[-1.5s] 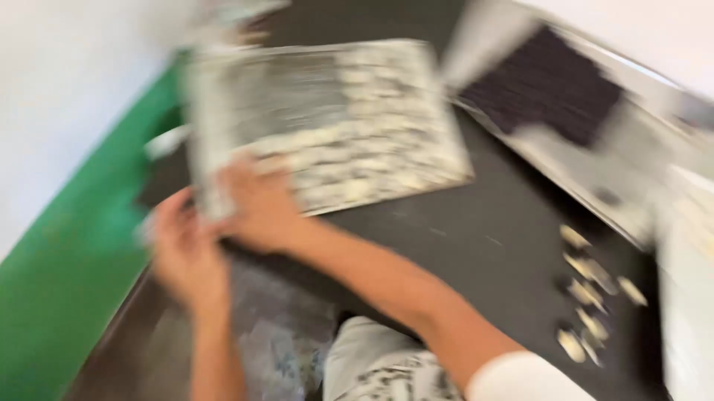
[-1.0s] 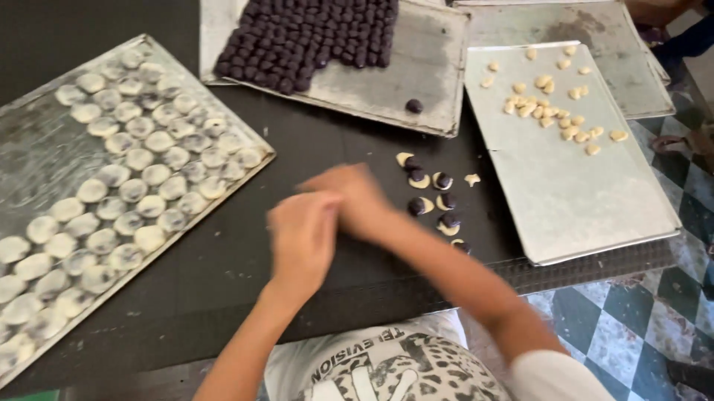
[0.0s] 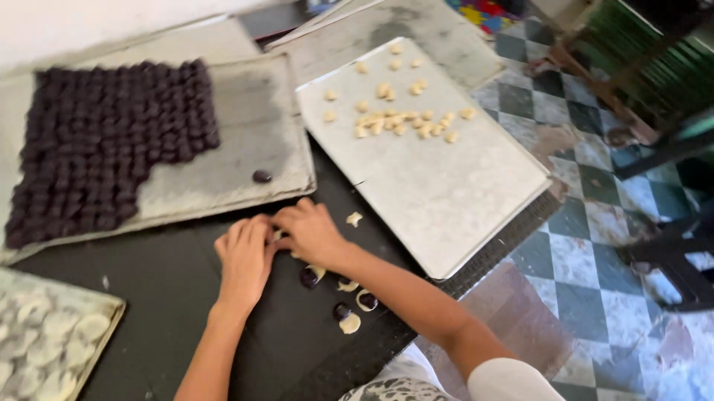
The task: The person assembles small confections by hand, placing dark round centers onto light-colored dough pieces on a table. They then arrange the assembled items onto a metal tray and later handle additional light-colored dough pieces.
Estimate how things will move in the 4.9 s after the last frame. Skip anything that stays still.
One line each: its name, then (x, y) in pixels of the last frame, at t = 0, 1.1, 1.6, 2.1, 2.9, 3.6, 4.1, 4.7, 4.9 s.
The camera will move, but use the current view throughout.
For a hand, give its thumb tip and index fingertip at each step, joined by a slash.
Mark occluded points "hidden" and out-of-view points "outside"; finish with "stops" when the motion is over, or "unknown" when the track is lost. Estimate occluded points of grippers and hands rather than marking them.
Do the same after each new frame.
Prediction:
dough round with purple filling: (274, 234) (258, 328) (246, 340) (249, 338) stops
dough round with purple filling: (312, 275) (312, 275) (312, 275) (312, 275) (312, 275) (317, 276) (314, 281) (254, 334) (244, 362)
left hand: (281, 246)/(268, 242) (256, 323)/(260, 317) (227, 359)/(224, 322) (237, 359)/(238, 348) (202, 371)/(194, 349) (314, 289)/(309, 283) (316, 288)/(303, 285) (244, 343)/(254, 330) (226, 370)/(230, 358)
right hand: (271, 245)/(273, 223) (252, 351)/(242, 344) (239, 350)/(245, 345) (245, 342)/(244, 339) (202, 344)/(195, 325) (309, 267)/(313, 267) (316, 298)/(307, 278) (249, 349)/(240, 342) (233, 393)/(222, 374)

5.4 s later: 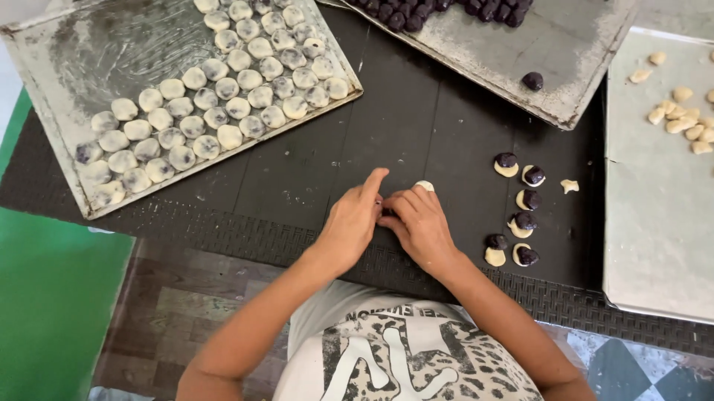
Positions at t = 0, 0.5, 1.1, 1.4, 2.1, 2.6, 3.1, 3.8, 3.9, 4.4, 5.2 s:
dough round with purple filling: (495, 250) (495, 250) (495, 250) (495, 250) (495, 250) (495, 250) (505, 252) (487, 266) (487, 262) (489, 241) (474, 232)
left hand: (377, 203)/(383, 167) (372, 223)/(375, 217) (372, 219)/(378, 214) (375, 228)/(368, 207) (335, 209)/(335, 205) (500, 249)/(508, 231) (522, 268)/(516, 261) (502, 268)/(503, 256) (501, 262)/(506, 250) (500, 238)/(502, 232) (474, 235)/(484, 210)
right hand: (378, 219)/(386, 208) (377, 215)/(379, 213) (375, 219)/(383, 220) (392, 216)/(393, 211) (332, 192)/(335, 156) (519, 229)/(514, 226) (523, 252)/(520, 245) (496, 270)/(501, 262) (500, 263)/(506, 258) (508, 248)/(511, 240) (483, 242)/(494, 226)

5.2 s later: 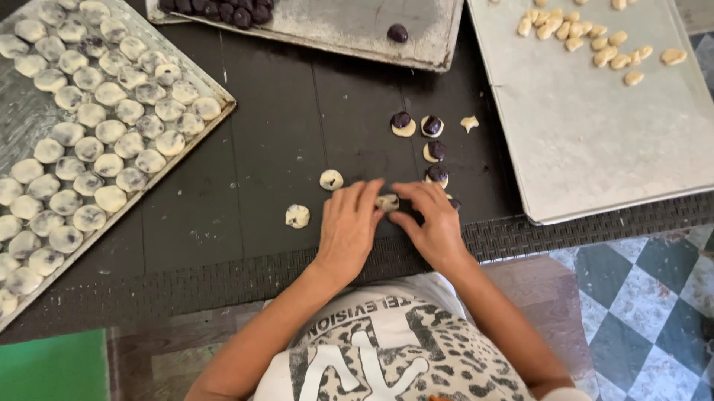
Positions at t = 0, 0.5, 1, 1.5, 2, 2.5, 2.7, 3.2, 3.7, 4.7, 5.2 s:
dough round with purple filling: (436, 176) (436, 176) (436, 176) (436, 176) (436, 176) (436, 176) (436, 176) (436, 176) (436, 176) (440, 179) (437, 191)
dough round with purple filling: (452, 202) (452, 202) (452, 202) (448, 208) (447, 212) (458, 214) (452, 227) (443, 216) (442, 214) (436, 219) (436, 219)
left hand: (381, 208)/(381, 180) (370, 206)/(383, 190) (422, 193)/(423, 182) (458, 214)/(457, 190) (449, 218)/(453, 209) (461, 202)/(466, 197) (460, 214)/(462, 217) (442, 222)/(446, 190) (446, 221)/(447, 215) (441, 185)/(448, 175) (432, 195)/(435, 187)
right hand: (394, 211)/(396, 192) (381, 188)/(392, 184) (439, 152)/(437, 126) (454, 204)/(453, 201) (456, 216)/(460, 207) (473, 221)/(479, 200) (466, 228)/(468, 222) (454, 227)/(465, 207) (446, 217)/(454, 218) (444, 175)/(445, 173) (437, 198)/(443, 182)

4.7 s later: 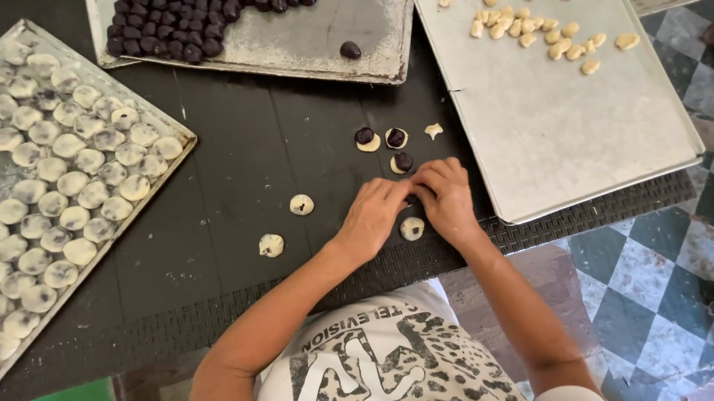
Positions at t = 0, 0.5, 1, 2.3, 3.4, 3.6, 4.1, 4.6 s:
dough round with purple filling: (409, 189) (407, 202) (396, 186) (371, 188) (379, 190) (380, 189) (378, 188) (376, 195)
left hand: (405, 199)/(411, 188) (401, 209)/(401, 202) (412, 197)/(401, 199) (365, 193)/(366, 178) (380, 199)/(374, 183) (380, 192)/(376, 185) (375, 192)/(366, 181) (371, 197)/(378, 192)
right hand: (410, 187)/(411, 185) (403, 213)/(408, 196) (395, 194)/(399, 174) (371, 191)/(378, 191) (379, 181)/(379, 181) (382, 182)/(376, 181) (392, 196)/(388, 182) (374, 193)/(377, 189)

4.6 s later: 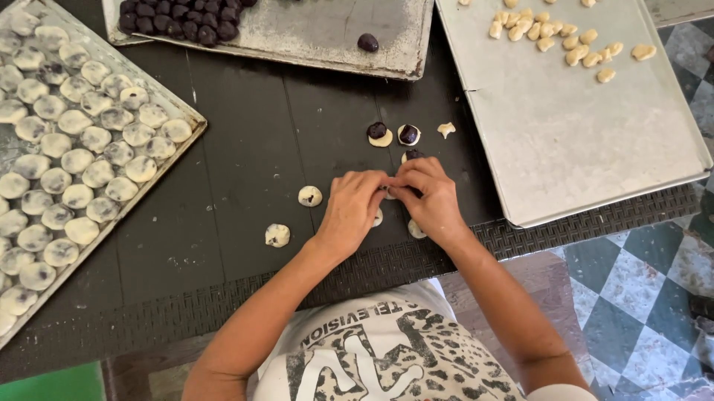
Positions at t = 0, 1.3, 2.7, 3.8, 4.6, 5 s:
dough round with purple filling: (412, 157) (412, 157) (379, 155) (334, 154) (316, 150) (367, 102)
left hand: (384, 191)/(392, 186) (398, 181)/(397, 176) (383, 153)/(380, 150) (344, 158)/(338, 145) (344, 158)/(336, 155) (313, 143)/(313, 125)
right hand: (387, 188)/(391, 183) (429, 148)/(422, 140) (372, 168)/(379, 143) (358, 165)/(354, 146) (346, 159)/(348, 160) (313, 113)/(309, 93)

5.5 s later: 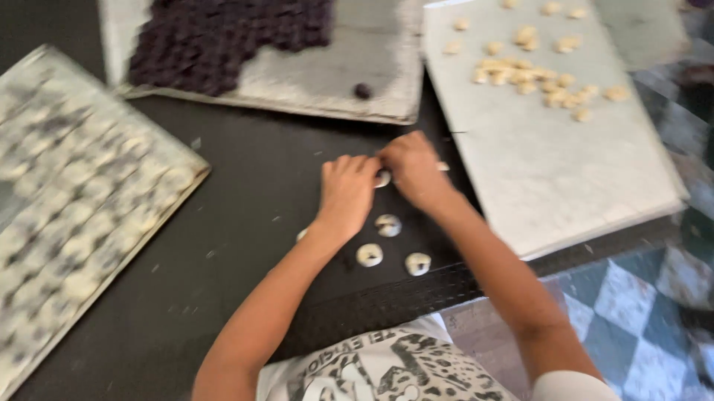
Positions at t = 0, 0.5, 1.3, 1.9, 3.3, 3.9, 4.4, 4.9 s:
dough round with purple filling: (377, 159) (364, 182) (362, 192) (273, 187) (271, 202) (282, 200) stops
left hand: (381, 182)/(379, 170) (369, 191)/(365, 176) (363, 174)/(363, 195) (279, 188)/(277, 182) (265, 201)/(269, 199) (270, 190)/(260, 179) (409, 186)/(408, 180) (409, 182)/(401, 175)
right hand: (380, 160)/(379, 164) (395, 192)/(381, 194) (373, 190)/(369, 191) (267, 199)/(275, 194) (275, 201)/(278, 196) (262, 168)/(248, 126) (408, 170)/(410, 172) (404, 190)/(411, 180)

